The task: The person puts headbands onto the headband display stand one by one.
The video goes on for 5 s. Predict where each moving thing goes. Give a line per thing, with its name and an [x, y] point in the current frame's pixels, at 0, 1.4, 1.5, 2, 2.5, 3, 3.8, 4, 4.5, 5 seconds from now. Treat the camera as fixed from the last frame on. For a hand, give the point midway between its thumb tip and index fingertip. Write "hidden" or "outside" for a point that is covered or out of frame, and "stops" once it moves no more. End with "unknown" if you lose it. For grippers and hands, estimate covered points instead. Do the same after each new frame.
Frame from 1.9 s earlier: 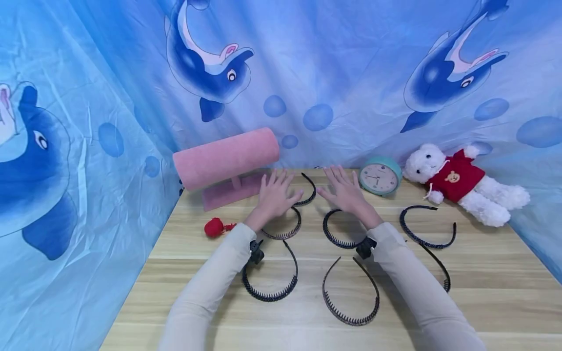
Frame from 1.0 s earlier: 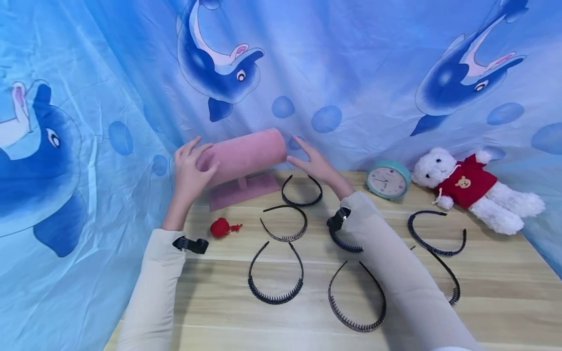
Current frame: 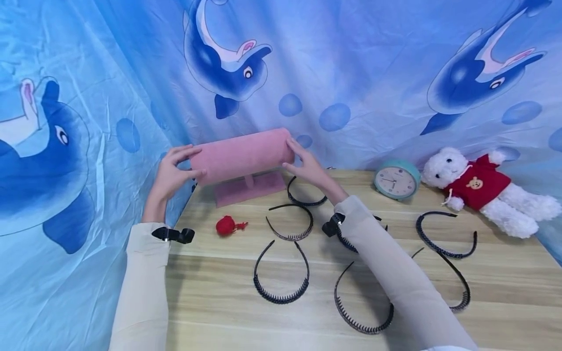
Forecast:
black beaded toothed headband: [306, 191] [306, 191] [306, 191] [306, 191] [306, 191] [316, 192] [317, 192] [317, 192] [322, 187] [331, 177]
left hand: [195, 158] [208, 151] stops
right hand: [280, 150] [300, 169] [303, 173] [324, 194] [330, 201] [328, 204] [326, 206] [325, 206] [330, 196] [336, 179]

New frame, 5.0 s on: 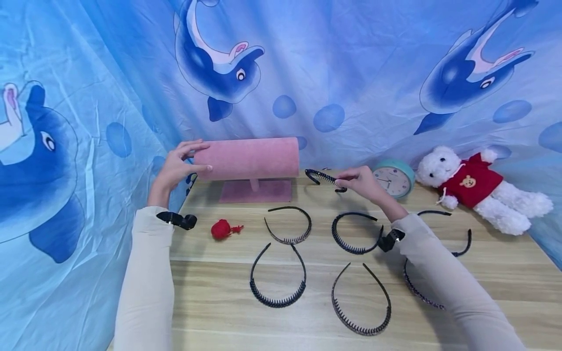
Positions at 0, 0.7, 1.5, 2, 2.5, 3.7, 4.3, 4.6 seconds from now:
black beaded toothed headband: [326, 179] [329, 173] [310, 155] [300, 155] [296, 156] [294, 157] [287, 157] [282, 157]
right hand: [331, 180] [338, 167] [313, 156] [299, 155] [294, 159] [290, 150] [282, 151] [275, 152]

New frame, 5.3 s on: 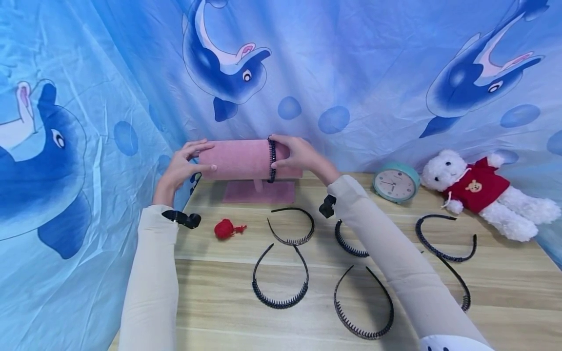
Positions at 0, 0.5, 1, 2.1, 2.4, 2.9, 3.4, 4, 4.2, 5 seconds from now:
black beaded toothed headband: [272, 159] [266, 160] [256, 160] [231, 161] stops
right hand: [265, 150] [258, 149] [248, 149] [222, 151] unknown

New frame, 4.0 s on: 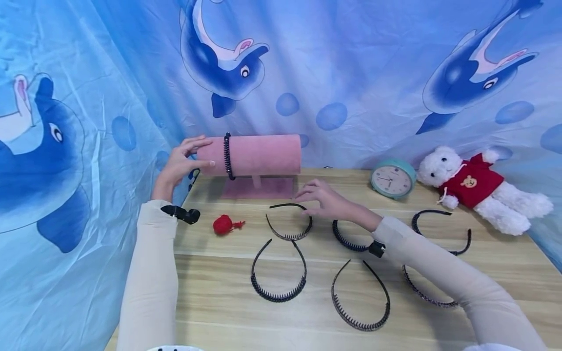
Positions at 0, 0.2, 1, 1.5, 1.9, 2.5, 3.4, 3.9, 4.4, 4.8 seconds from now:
pink rhinestone toothed headband: [290, 221] [290, 221] [289, 221] [290, 222] [293, 220] [298, 216] [313, 199] [324, 186] [325, 174] [320, 162]
right hand: [293, 209] [299, 216] [304, 231] [306, 229] [306, 230] [308, 223] [319, 199] [325, 184] [326, 172] [320, 159]

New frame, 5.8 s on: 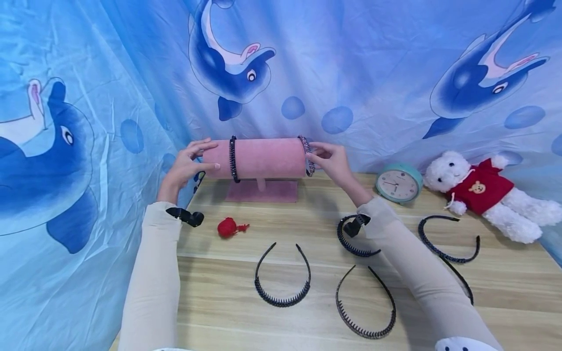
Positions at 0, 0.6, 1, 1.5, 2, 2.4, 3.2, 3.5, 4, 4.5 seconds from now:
pink rhinestone toothed headband: [307, 156] [304, 156] [304, 157] [303, 157] [303, 157] [303, 157] [293, 157] [294, 157] [292, 157] [274, 158]
right hand: [303, 150] [299, 149] [298, 146] [297, 143] [298, 148] [296, 151] [286, 151] [288, 152] [286, 155] [267, 157]

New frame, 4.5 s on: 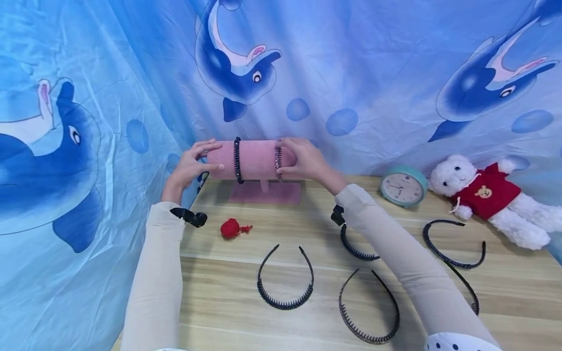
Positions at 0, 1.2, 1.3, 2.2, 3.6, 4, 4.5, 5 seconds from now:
pink rhinestone toothed headband: [278, 160] [251, 160] stops
right hand: [271, 158] [241, 154] [240, 154] [242, 155] [297, 270] [300, 299] [296, 290] [296, 289]

